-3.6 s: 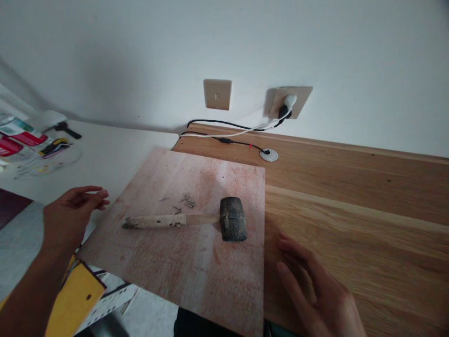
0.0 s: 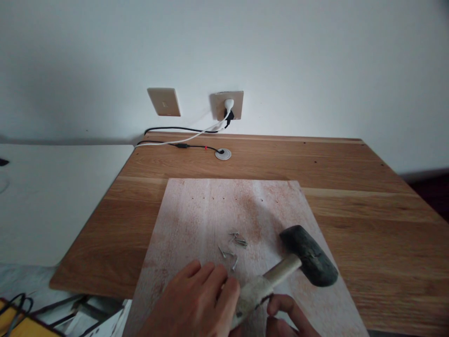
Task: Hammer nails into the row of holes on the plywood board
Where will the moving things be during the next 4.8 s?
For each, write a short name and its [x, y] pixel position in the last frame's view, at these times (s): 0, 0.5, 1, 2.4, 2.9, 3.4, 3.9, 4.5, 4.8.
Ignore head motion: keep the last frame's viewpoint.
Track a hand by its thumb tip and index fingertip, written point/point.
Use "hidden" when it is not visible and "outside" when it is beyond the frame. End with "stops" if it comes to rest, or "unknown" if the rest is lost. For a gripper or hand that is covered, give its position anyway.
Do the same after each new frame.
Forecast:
black-headed mallet: [281, 271] [298, 276] [317, 281] [371, 249] [329, 240] [331, 243] stops

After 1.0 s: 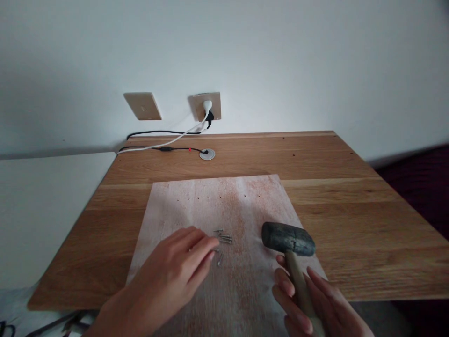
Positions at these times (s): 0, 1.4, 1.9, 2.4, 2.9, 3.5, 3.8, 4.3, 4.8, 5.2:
black-headed mallet: [294, 267] [337, 228] [304, 225] [306, 226] [306, 227] [306, 228] [306, 227] [307, 228] [304, 223] [305, 211]
left hand: [209, 253]/[220, 254] [252, 194]/[260, 197] [256, 194]/[261, 195] [259, 190]/[262, 194] [258, 192]/[258, 194] [256, 191]/[258, 194] [256, 192]/[259, 195] [257, 194]/[260, 197] [256, 195]/[265, 189] [257, 196]/[260, 192]
right hand: [303, 270]/[280, 267] [319, 232]/[320, 244] [296, 231]/[304, 249] [299, 232]/[310, 252] [296, 233]/[305, 251] [297, 233]/[304, 249] [298, 233]/[306, 250] [296, 234]/[309, 256] [299, 227]/[313, 253] [298, 216]/[304, 229]

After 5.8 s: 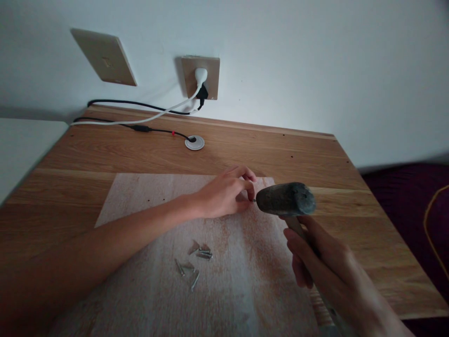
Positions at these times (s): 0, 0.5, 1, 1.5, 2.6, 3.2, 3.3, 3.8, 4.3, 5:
black-headed mallet: [294, 224] [292, 224] [297, 225] [304, 226] [295, 227] stops
right hand: [285, 230]/[287, 240] [286, 232]/[287, 241] [287, 232]/[291, 243] [291, 234]/[296, 245] [287, 235]/[285, 238] [286, 233]/[283, 236] [287, 234]/[283, 236] [287, 233]/[284, 235] [285, 233]/[288, 242] [284, 234]/[286, 238]

